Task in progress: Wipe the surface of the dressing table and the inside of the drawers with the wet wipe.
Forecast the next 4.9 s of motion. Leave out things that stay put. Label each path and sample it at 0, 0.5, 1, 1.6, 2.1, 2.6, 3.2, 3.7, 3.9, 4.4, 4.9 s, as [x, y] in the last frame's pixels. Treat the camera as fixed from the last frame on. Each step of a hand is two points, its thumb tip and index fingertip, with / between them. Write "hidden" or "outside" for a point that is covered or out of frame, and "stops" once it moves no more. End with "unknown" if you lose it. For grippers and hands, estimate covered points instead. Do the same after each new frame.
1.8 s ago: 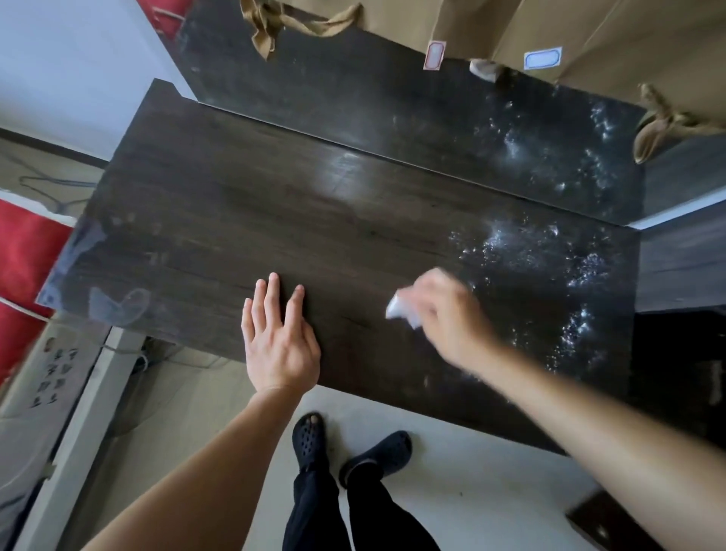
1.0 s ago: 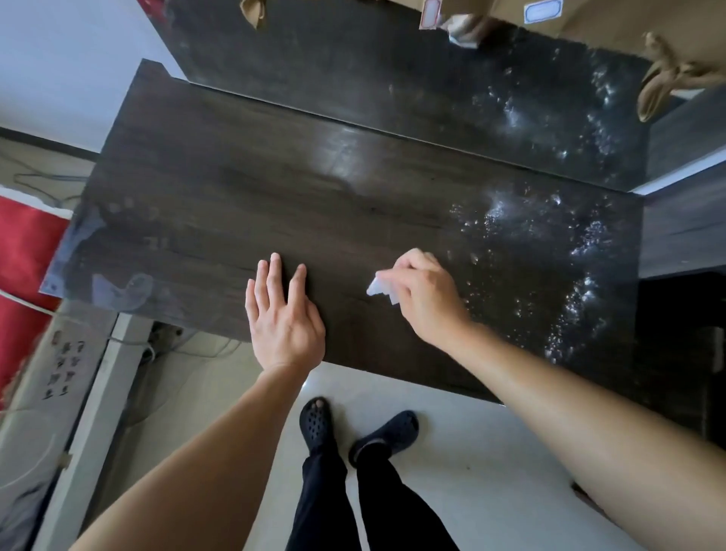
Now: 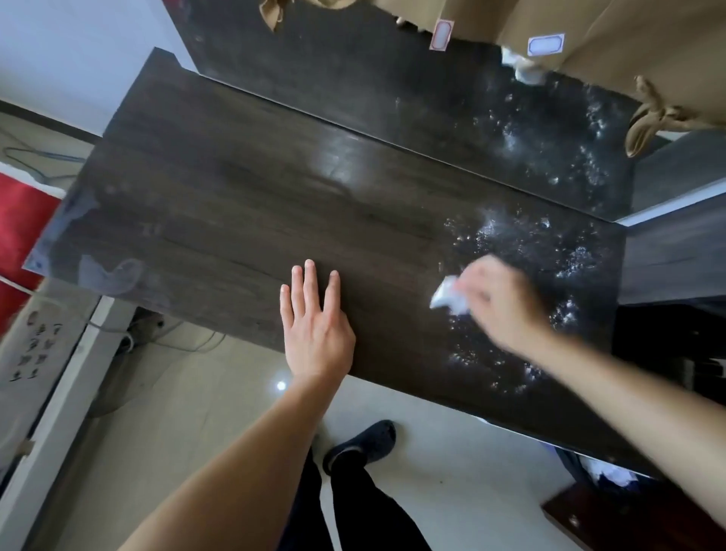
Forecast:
white wet wipe: [448, 295] [444, 314] [424, 333] [461, 417] [423, 386] [553, 248] [504, 296] [472, 369] [522, 239] [511, 385] [476, 434]
left hand: [331, 309]/[327, 277] [331, 307]/[327, 277] [331, 307]/[326, 275] [330, 307]/[326, 278] [331, 309]/[331, 281] [374, 326]/[364, 296] stops
right hand: [460, 289]/[453, 298] [444, 299]/[443, 304] [437, 330]/[426, 332] [476, 415]/[464, 418] [443, 386]/[430, 387] [584, 259]/[555, 248] [529, 293]/[514, 296] [493, 366]/[479, 369] [545, 248]/[524, 240] [524, 386]/[516, 390] [493, 438]/[473, 418]

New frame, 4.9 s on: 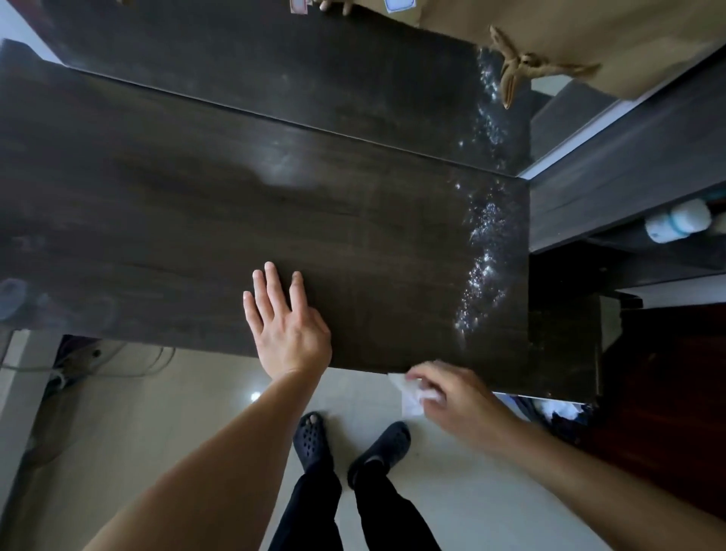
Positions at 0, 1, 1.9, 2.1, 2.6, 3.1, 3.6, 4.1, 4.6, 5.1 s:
white wet wipe: [412, 393] [401, 157] [406, 414] [475, 298] [458, 169] [458, 167] [458, 239] [474, 390] [457, 420] [429, 190]
left hand: [300, 306]/[289, 278] [298, 306]/[289, 278] [301, 310]/[291, 280] [329, 314]/[323, 285] [345, 312]/[331, 284] stops
right hand: [428, 394]/[408, 379] [403, 158]/[398, 159] [422, 419]/[406, 420] [491, 309]/[480, 308] [468, 182]/[459, 180] [473, 173]/[462, 176] [479, 246]/[461, 243] [494, 387]/[478, 392] [478, 420]/[463, 427] [439, 204]/[426, 196]

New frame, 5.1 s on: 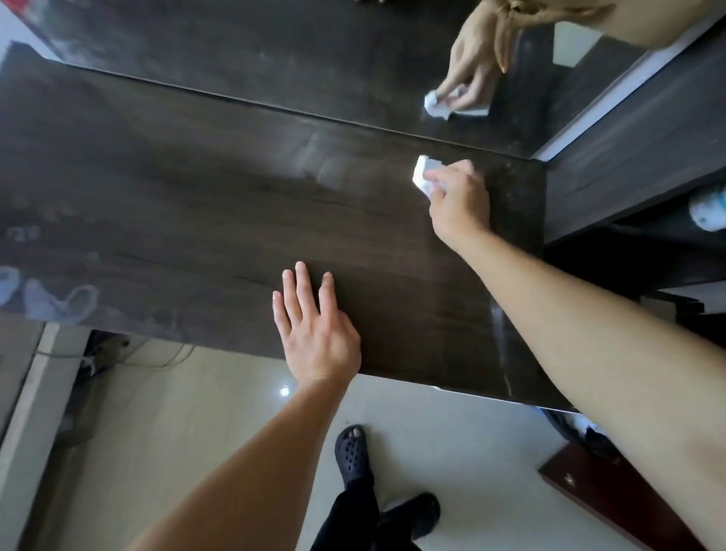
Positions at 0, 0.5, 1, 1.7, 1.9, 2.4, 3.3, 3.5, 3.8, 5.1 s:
white wet wipe: [427, 175] [483, 184] [488, 279] [468, 282] [518, 158] [529, 161] [520, 421] [494, 242] [478, 393] [662, 452]
left hand: [328, 310]/[320, 280] [327, 310]/[318, 279] [326, 310]/[317, 279] [327, 309]/[317, 277] [327, 312]/[319, 277] [329, 311]/[319, 277] [329, 310]/[319, 278] [331, 309]/[319, 278] [330, 310]/[319, 278] [527, 337]/[514, 311]
right hand: [438, 190]/[424, 182] [500, 195]/[485, 195] [504, 297]/[485, 292] [486, 276]/[478, 282] [530, 190]/[525, 156] [520, 204]/[535, 162] [551, 430]/[518, 419] [527, 260]/[501, 250] [507, 408]/[479, 403] [666, 450]/[657, 470]

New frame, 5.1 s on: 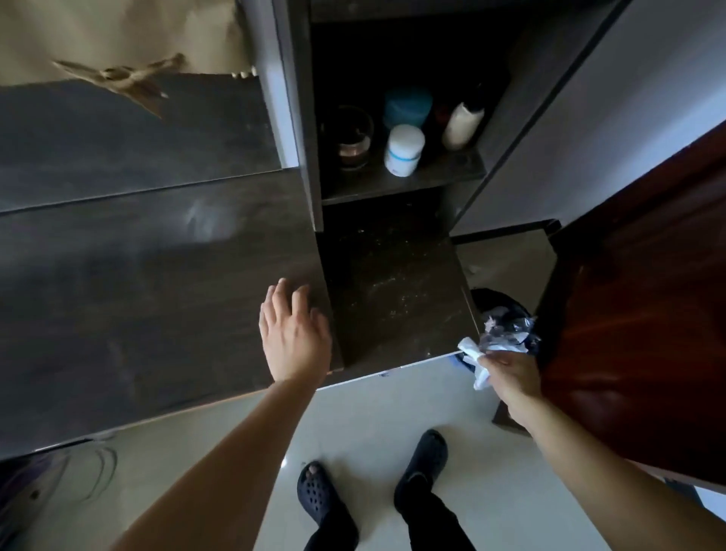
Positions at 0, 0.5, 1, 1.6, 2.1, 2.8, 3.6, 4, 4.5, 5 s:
white wet wipe: [474, 359] [362, 219] [367, 302] [345, 292] [354, 377] [353, 390] [364, 201] [372, 266] [388, 316] [383, 357]
left hand: [311, 315]/[304, 297] [307, 309]/[298, 288] [305, 310]/[297, 287] [302, 310]/[299, 290] [277, 334]/[271, 309] [276, 334]/[271, 309] [284, 325]/[275, 312] stops
right hand: [476, 356]/[476, 376] [374, 217]/[370, 215] [369, 290]/[367, 293] [350, 288]/[347, 290] [365, 370]/[357, 376] [365, 378]/[358, 386] [380, 205]/[381, 204] [376, 260]/[371, 266] [395, 305]/[386, 310] [399, 351]/[386, 359]

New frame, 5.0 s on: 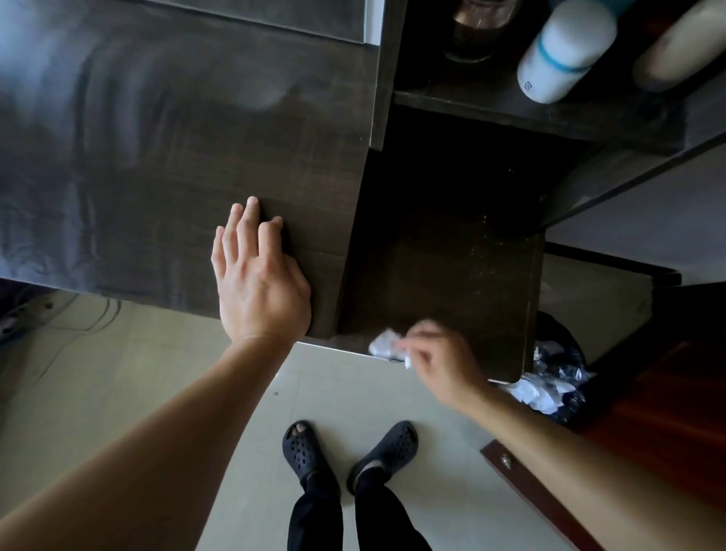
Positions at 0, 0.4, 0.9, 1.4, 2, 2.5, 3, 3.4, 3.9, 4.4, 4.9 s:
white wet wipe: [388, 345] [358, 411] [494, 151] [484, 162] [469, 240] [487, 166] [502, 264] [485, 346] [433, 406] [370, 396] [381, 334]
right hand: [411, 348]/[390, 350] [382, 400]/[364, 400] [501, 163]/[512, 157] [492, 176]/[492, 156] [484, 267]/[465, 250] [493, 180]/[494, 175] [528, 316]/[512, 273] [522, 380]/[490, 341] [461, 426]/[439, 406] [398, 407]/[365, 385] [409, 355]/[381, 333]

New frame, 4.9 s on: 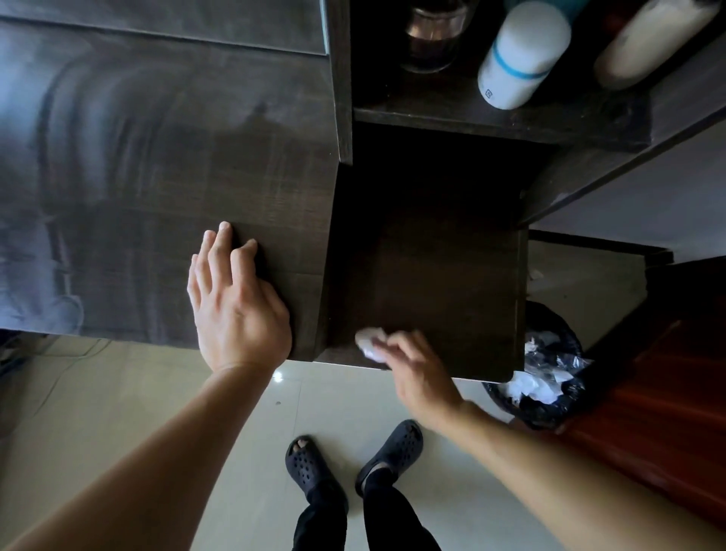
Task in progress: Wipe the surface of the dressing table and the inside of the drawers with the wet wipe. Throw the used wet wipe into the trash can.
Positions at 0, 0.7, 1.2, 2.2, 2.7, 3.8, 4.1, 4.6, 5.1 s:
white wet wipe: [371, 343] [315, 414] [303, 373] [481, 504] [560, 445] [562, 395] hidden hidden hidden
left hand: [249, 283]/[247, 250] [253, 276]/[251, 247] [124, 263]/[133, 229] [301, 376]/[319, 360] [518, 353]/[515, 335] [539, 370]/[534, 366] [504, 406]/[498, 390] [395, 361]/[396, 317] [402, 88]/[396, 83]
right hand: [399, 362]/[370, 342] [342, 415]/[317, 401] [314, 369]/[323, 348] [478, 532]/[489, 505] [558, 452]/[562, 455] [560, 416]/[561, 405] [587, 423]/[587, 401] [612, 309]/[620, 254] [522, 66]/[526, 15]

